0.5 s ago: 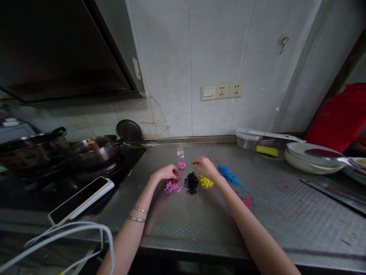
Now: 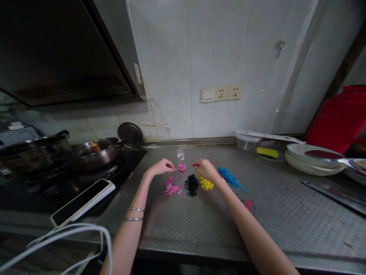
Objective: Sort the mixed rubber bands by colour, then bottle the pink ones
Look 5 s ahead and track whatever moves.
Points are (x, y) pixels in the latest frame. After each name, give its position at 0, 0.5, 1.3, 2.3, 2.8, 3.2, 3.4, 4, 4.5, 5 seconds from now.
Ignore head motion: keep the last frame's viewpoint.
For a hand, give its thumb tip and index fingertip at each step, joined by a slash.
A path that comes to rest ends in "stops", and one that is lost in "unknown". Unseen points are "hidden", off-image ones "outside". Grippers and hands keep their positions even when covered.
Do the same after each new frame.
pink rubber band: (175, 170) (176, 147) (181, 150) hidden hidden hidden hidden hidden hidden hidden
pink rubber band: hidden (163, 175) (163, 175) (163, 175) (163, 176) (169, 177) (172, 177) (174, 178) (173, 170) (177, 146)
left hand: (175, 170)/(175, 171) (176, 148)/(175, 149) (180, 151)/(181, 150) (168, 167)/(167, 169) (164, 174)/(164, 176) (168, 177)/(170, 179) (170, 177)/(174, 177) (174, 178)/(175, 180) (171, 169)/(172, 171) (177, 145)/(178, 146)
right hand: (197, 166)/(192, 167) (197, 166)/(191, 166) (196, 165)/(191, 166) (190, 174)/(186, 170) (183, 185)/(177, 175) (183, 186)/(175, 173) (183, 184)/(174, 175) (183, 182)/(176, 177) stops

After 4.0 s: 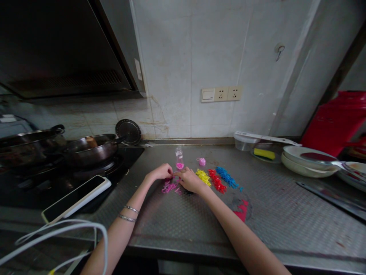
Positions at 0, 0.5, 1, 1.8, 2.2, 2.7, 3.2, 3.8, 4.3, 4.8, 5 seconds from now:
pink rubber band: (172, 176) (171, 168) (176, 144) (179, 148) hidden hidden hidden hidden hidden hidden hidden
pink rubber band: hidden hidden hidden hidden hidden (177, 173) (188, 159) (179, 145) (181, 145) hidden hidden
pink rubber band: hidden hidden hidden hidden hidden hidden (176, 173) (176, 173) (176, 173) (172, 167) (167, 158)
left hand: (171, 177)/(172, 178) (169, 167)/(170, 169) (176, 143)/(176, 144) (179, 148)/(179, 147) (176, 147)/(176, 146) (168, 156)/(170, 154) (174, 170)/(173, 171) (177, 173)/(174, 174) (176, 174)/(174, 175) (170, 168)/(170, 170) (167, 159)/(166, 161)
right hand: (180, 181)/(174, 175) (180, 180)/(173, 176) (181, 180)/(174, 177) (181, 179)/(173, 178) (182, 179)/(173, 177) (183, 178)/(174, 173) (191, 159)/(186, 151) (181, 145)/(176, 141) (183, 147)/(178, 144) (192, 166)/(187, 164) (193, 166)/(189, 164)

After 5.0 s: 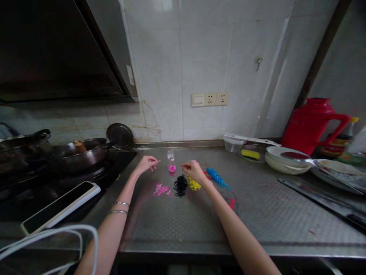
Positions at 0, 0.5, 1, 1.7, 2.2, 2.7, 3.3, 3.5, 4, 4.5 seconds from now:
pink rubber band: (159, 161) (165, 150) (170, 150) hidden hidden hidden hidden hidden hidden hidden
pink rubber band: hidden hidden hidden hidden hidden (165, 186) (167, 183) (168, 181) (170, 147) (171, 149)
left hand: (159, 162)/(158, 164) (164, 151)/(163, 152) (170, 152)/(171, 150) (161, 167)/(162, 165) (161, 169)/(163, 167) (160, 168)/(162, 167) (160, 169)/(162, 168) (160, 168)/(163, 167) (163, 170)/(164, 168) (165, 169)/(166, 168)
right hand: (185, 169)/(180, 167) (185, 169)/(180, 167) (185, 170)/(180, 169) (172, 185)/(167, 181) (165, 190)/(164, 190) (166, 186)/(164, 188) (168, 183)/(164, 183) (169, 180)/(166, 180) (170, 149)/(169, 146) (172, 150)/(168, 145)

